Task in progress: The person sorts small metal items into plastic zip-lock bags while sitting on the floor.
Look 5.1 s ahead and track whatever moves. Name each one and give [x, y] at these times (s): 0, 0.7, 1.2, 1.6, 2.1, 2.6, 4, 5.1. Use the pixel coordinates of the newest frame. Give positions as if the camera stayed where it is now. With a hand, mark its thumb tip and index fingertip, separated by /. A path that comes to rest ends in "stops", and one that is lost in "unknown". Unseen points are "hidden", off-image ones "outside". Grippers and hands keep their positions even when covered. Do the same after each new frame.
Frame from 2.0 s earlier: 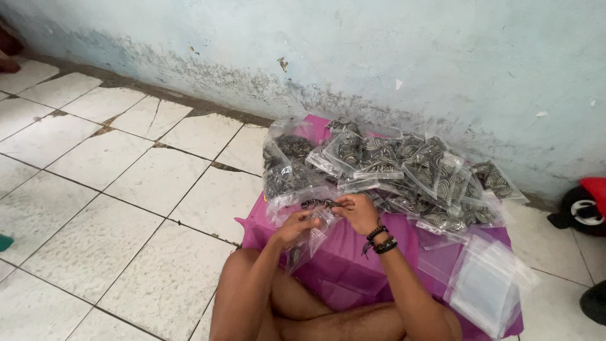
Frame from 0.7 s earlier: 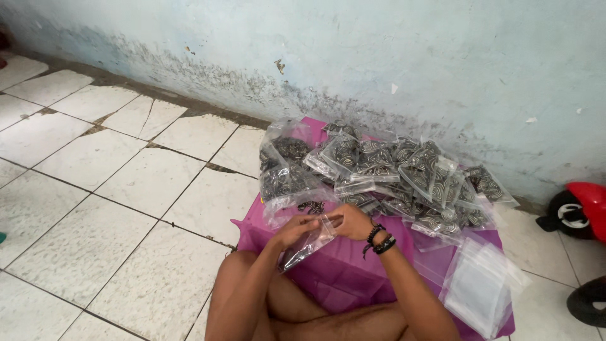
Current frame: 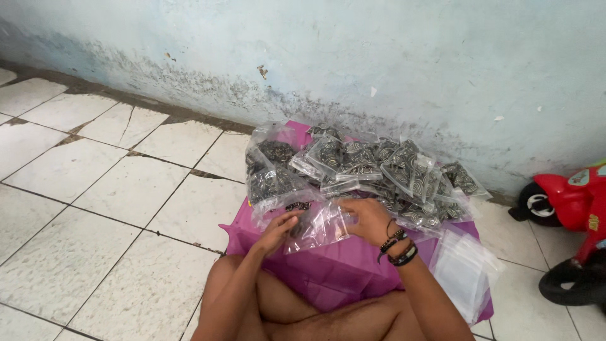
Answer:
clear zip-lock bag with a few metal pieces: [316, 227] [311, 220] [302, 222] [300, 224] [304, 229] [302, 228] [305, 223] [308, 226]
left hand: [296, 219]/[302, 212] [298, 203]/[302, 211] [295, 201]/[300, 210] [288, 206]/[293, 213] [295, 218]/[299, 217] [290, 215]/[294, 217] stops
right hand: [335, 233]/[336, 205] [349, 196]/[346, 194] [299, 223]/[299, 221] [302, 209]/[303, 209] [318, 217]/[325, 216] [318, 220]/[321, 221] [309, 218]/[315, 216] [324, 222]/[324, 215]

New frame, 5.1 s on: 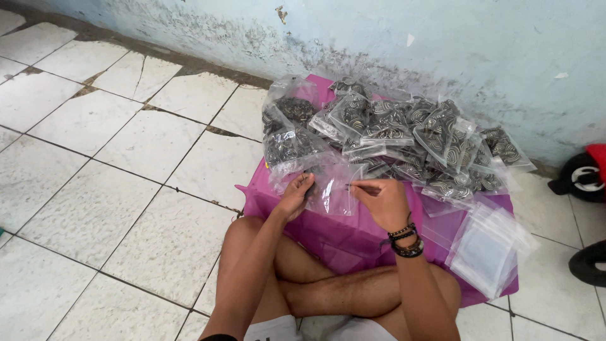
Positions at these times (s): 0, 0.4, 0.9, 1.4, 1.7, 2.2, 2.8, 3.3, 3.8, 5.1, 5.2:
clear zip-lock bag with a few metal pieces: [330, 190] [328, 186] [324, 182] [324, 184] [324, 183] [325, 184] [329, 190] [334, 193] [347, 190] [307, 219] [307, 215]
left hand: [312, 175]/[313, 181] [309, 173]/[311, 181] [306, 172]/[315, 176] [306, 173]/[314, 175] [304, 173]/[314, 174] [305, 171]/[315, 175] [308, 171]/[315, 177] [308, 168]/[313, 177] [335, 217]/[306, 163] [304, 246]/[292, 196] [306, 238]/[290, 200]
right hand: [351, 190]/[351, 182] [342, 183]/[349, 168] [370, 158]/[368, 154] [338, 199]/[340, 199] [341, 199]/[341, 200] [364, 183]/[365, 181] [353, 194]/[358, 192] [358, 195]/[356, 186] [364, 197]/[379, 184] [323, 222]/[323, 204] [320, 218]/[319, 201]

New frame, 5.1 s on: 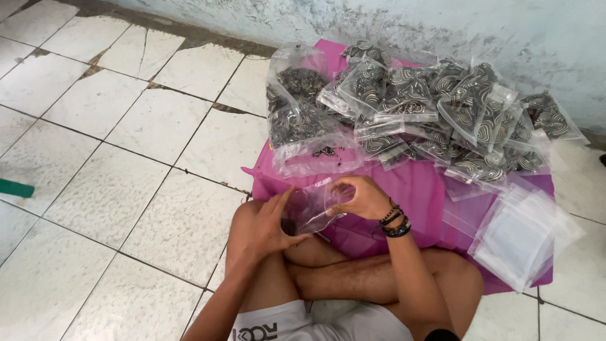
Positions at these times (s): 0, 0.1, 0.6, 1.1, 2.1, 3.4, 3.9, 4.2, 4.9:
clear zip-lock bag with a few metal pieces: [311, 208] [310, 205] [318, 189] [319, 174] [323, 179] stops
left hand: [309, 236]/[294, 185] [310, 228]/[293, 188] [315, 214]/[300, 176] [318, 196]/[306, 159] [316, 198]/[301, 162] stops
right hand: [328, 213]/[329, 192] [324, 209]/[324, 189] [333, 167]/[328, 152] [337, 162]/[334, 157] [347, 164]/[343, 156] [342, 173]/[338, 163] [338, 167]/[333, 160] [336, 167]/[330, 158] [336, 165]/[337, 163]

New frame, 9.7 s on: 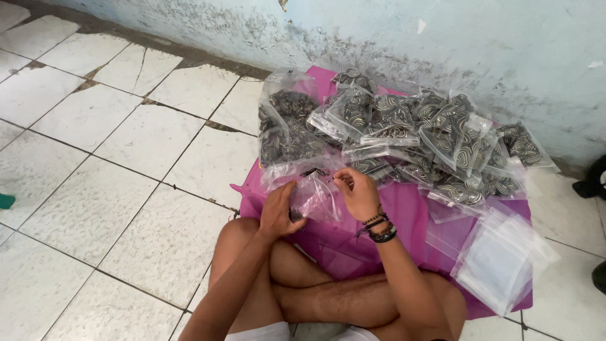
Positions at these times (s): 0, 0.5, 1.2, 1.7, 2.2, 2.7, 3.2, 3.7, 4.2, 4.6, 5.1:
right hand: [334, 180]/[335, 178] [325, 197]/[327, 196] [324, 189]/[325, 185] [330, 183]/[325, 172] [323, 185]/[318, 177] [323, 184]/[318, 178] [323, 187]/[320, 177] [322, 183]/[322, 175] stops

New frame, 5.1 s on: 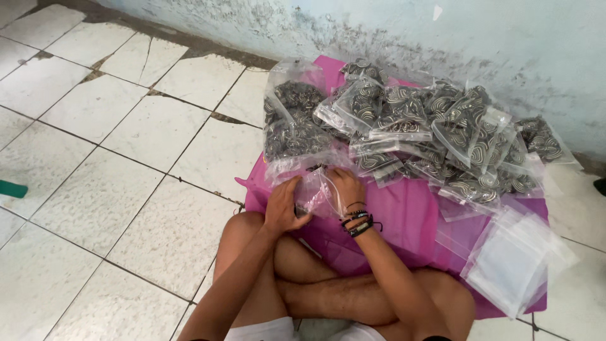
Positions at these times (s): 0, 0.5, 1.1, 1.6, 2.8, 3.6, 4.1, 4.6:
right hand: [330, 176]/[328, 173] [328, 178]/[328, 178] [326, 173]/[326, 171] [337, 184]/[337, 173] [349, 168]/[352, 165] [331, 177]/[327, 168] [321, 178]/[317, 165] [329, 176]/[331, 171]

